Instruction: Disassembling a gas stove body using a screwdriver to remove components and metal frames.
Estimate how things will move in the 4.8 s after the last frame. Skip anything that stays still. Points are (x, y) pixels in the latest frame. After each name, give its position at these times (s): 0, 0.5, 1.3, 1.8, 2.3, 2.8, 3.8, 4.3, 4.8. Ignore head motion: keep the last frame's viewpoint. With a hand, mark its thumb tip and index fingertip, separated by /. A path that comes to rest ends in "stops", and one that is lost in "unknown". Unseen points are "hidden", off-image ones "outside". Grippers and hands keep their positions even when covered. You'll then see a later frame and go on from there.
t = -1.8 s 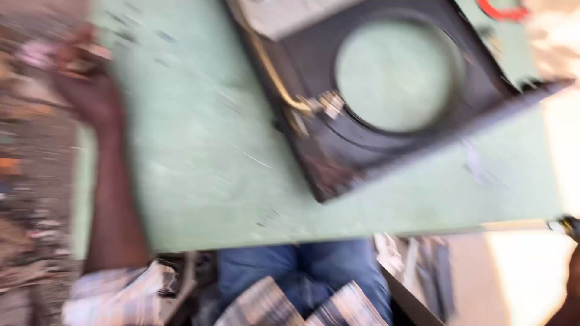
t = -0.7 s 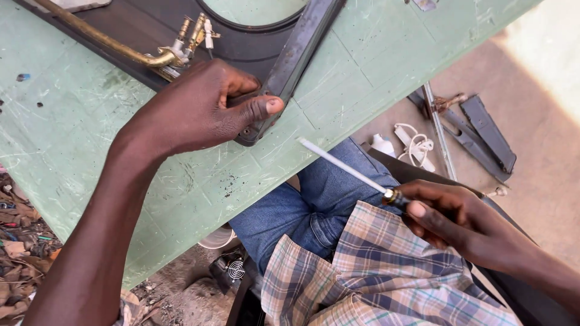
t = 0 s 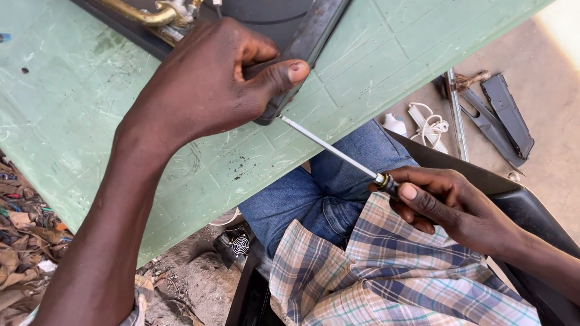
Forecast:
black and yellow screwdriver: (376, 177) (366, 184) (381, 167) (371, 179) (376, 185) (372, 184) (363, 187) (369, 185) (379, 193)
black gas stove body: (236, 14) (250, 19) (252, 14) (237, 5) outside outside outside outside outside
small rusty screw: (280, 117) (280, 117) (281, 112) (285, 104) (289, 104) (286, 105) (287, 106) (287, 109) (277, 130)
left hand: (302, 67)/(234, 83) (302, 62)/(236, 85) (309, 58)/(241, 79) (313, 51)/(245, 82) (314, 54)/(254, 94) (314, 54)/(254, 99) (312, 51)/(251, 91) (315, 52)/(244, 71) (244, 162)/(247, 141)
right hand: (402, 189)/(366, 190) (387, 204)/(358, 202) (375, 187)/(394, 174) (394, 188)/(391, 213) (415, 210)/(375, 210) (429, 190)/(384, 231) (398, 201)/(371, 225) (393, 200)/(363, 198) (404, 207)/(379, 203)

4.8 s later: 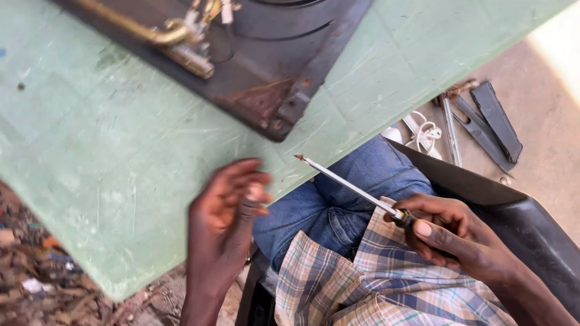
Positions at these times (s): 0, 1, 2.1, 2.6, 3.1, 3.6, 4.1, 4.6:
black and yellow screwdriver: (390, 210) hidden (399, 175) (394, 175) (392, 176) (392, 175) (379, 182) (393, 184)
long gray metal leg bracket: hidden hidden (327, 42) (315, 47) (314, 51) (314, 51) (311, 51) (324, 42)
black gas stove body: (245, 45) (245, 45) (261, 6) (251, 16) (249, 21) (246, 23) (250, 27) (252, 13)
small rusty screw: (299, 157) hidden (56, 90) stops
left hand: (259, 185)/(259, 162) outside (351, 91)/(290, 94) (344, 81)/(286, 94) (343, 79)/(289, 92) (342, 76)/(282, 91) (342, 71)/(290, 87) (362, 79)/(289, 82)

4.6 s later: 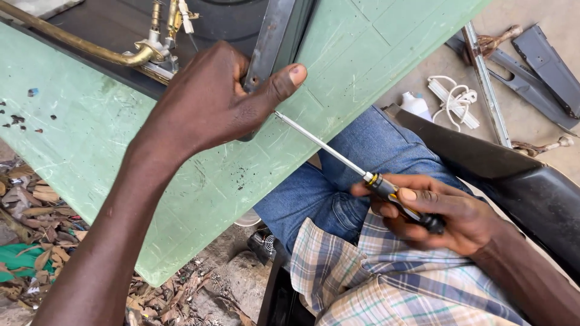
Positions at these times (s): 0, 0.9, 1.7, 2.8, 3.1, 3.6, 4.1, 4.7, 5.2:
black and yellow screwdriver: (364, 175) (351, 176) (362, 172) (362, 170) (366, 169) (366, 168) (357, 177) (372, 174) (370, 160)
long gray metal leg bracket: (279, 36) (266, 42) (273, 25) (275, 41) (270, 36) (272, 43) (277, 40) stops
black gas stove body: (181, 32) (179, 36) (162, 26) (188, 42) (183, 38) (192, 46) (199, 45) (199, 44) (183, 6)
left hand: (302, 75)/(223, 93) (287, 73)/(226, 104) (286, 65)/(229, 103) (290, 73)/(225, 114) (288, 71)/(224, 128) (286, 75)/(220, 111) (290, 71)/(227, 103) (290, 70)/(228, 103) (255, 103)/(229, 54)
right hand: (402, 200)/(356, 194) (353, 197)/(361, 169) (395, 188)/(354, 190) (367, 185)/(373, 159) (404, 170)/(373, 194) (371, 187)/(379, 166) (373, 191)/(355, 176) (398, 163)/(360, 187) (377, 181)/(392, 159)

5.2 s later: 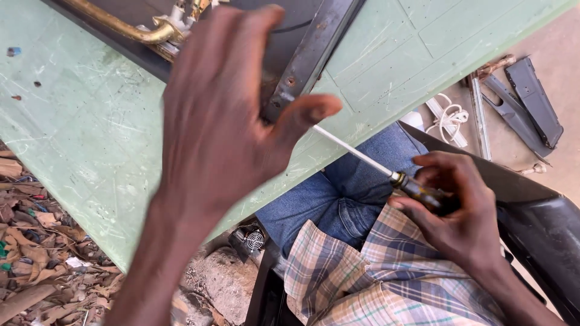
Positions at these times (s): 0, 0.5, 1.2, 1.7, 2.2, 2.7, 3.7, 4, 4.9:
black and yellow screwdriver: (390, 174) (383, 178) (414, 182) (532, 84) (490, 122) (428, 177) (413, 156) (411, 156) (405, 164)
long gray metal leg bracket: (319, 45) (319, 45) (319, 45) (319, 45) (319, 45) (319, 45) (326, 12) (325, 15) (327, 31)
black gas stove body: (272, 36) (272, 36) (272, 36) (272, 36) (272, 36) (272, 36) outside (223, 0) (233, 18)
small rusty screw: hidden (300, 106) (301, 125) (139, 110) (4, 98) (4, 98) (4, 98) (4, 98) hidden
left hand: (321, 107)/(275, 44) (295, 138)/(302, 120) (293, 121)/(312, 121) (39, 146)/(41, 136) outside (273, 100)/outside (323, 72)/(297, 91) (323, 72)/(296, 93) (326, 88)/(288, 98)
right hand: (397, 196)/(413, 175) (392, 210)/(417, 199) (437, 210)/(449, 203) (565, 123)/(538, 131) (541, 94)/(501, 90) (456, 204)/(440, 187) (441, 171)/(420, 167) (437, 174)/(419, 168) (415, 187)/(429, 184)

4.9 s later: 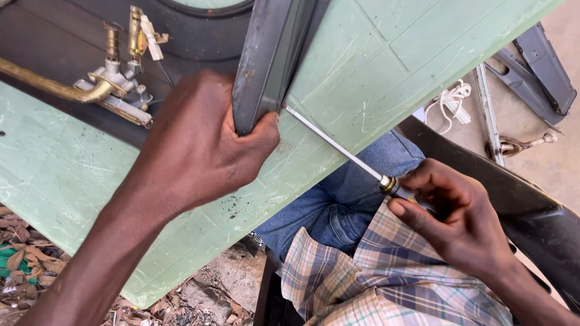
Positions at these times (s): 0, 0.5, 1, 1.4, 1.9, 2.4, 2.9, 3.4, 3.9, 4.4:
black and yellow screwdriver: (381, 178) (392, 174) (406, 159) (398, 169) (390, 173) (393, 164) (383, 184) (385, 170) (386, 172) (380, 179)
long gray metal leg bracket: (270, 54) (275, 56) (277, 53) (271, 53) (269, 47) (267, 52) (260, 50) (261, 48) (263, 44) (264, 51)
left hand: (279, 116)/(232, 140) (277, 111)/(233, 129) (281, 119)/(219, 139) (278, 114)/(215, 133) (277, 111)/(228, 142) (276, 116)/(223, 139) (262, 119)/(228, 142) (264, 116)/(223, 136) (275, 113)/(208, 139) (265, 116)/(203, 131)
right hand: (391, 204)/(406, 199) (427, 197)/(404, 189) (430, 172)/(427, 152) (431, 189)/(408, 193) (419, 180)/(390, 189) (409, 187)/(405, 171) (410, 196)/(382, 216) (406, 196)/(397, 179) (402, 203)/(404, 183) (381, 196)/(402, 198)

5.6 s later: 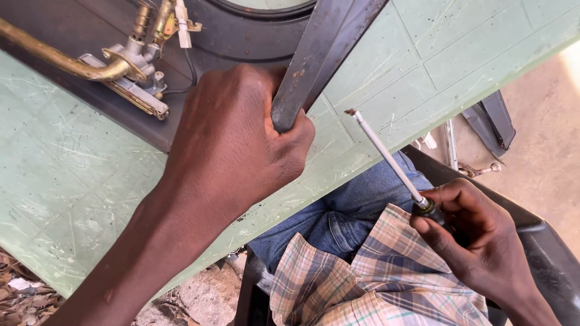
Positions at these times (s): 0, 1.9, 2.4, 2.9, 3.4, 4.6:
black and yellow screwdriver: (417, 197) (247, 224) (109, 185) (49, 238) stops
long gray metal leg bracket: (322, 53) outside outside outside outside hidden
black gas stove body: (199, 45) outside outside outside outside outside
left hand: (299, 116)/(256, 130) outside (43, 227)/outside (252, 213)/(179, 162) (252, 195)/(199, 148) (195, 195)/(145, 157)
right hand: (414, 223)/(419, 207) (273, 250)/(258, 216) (164, 214)/(122, 198) outside outside unknown

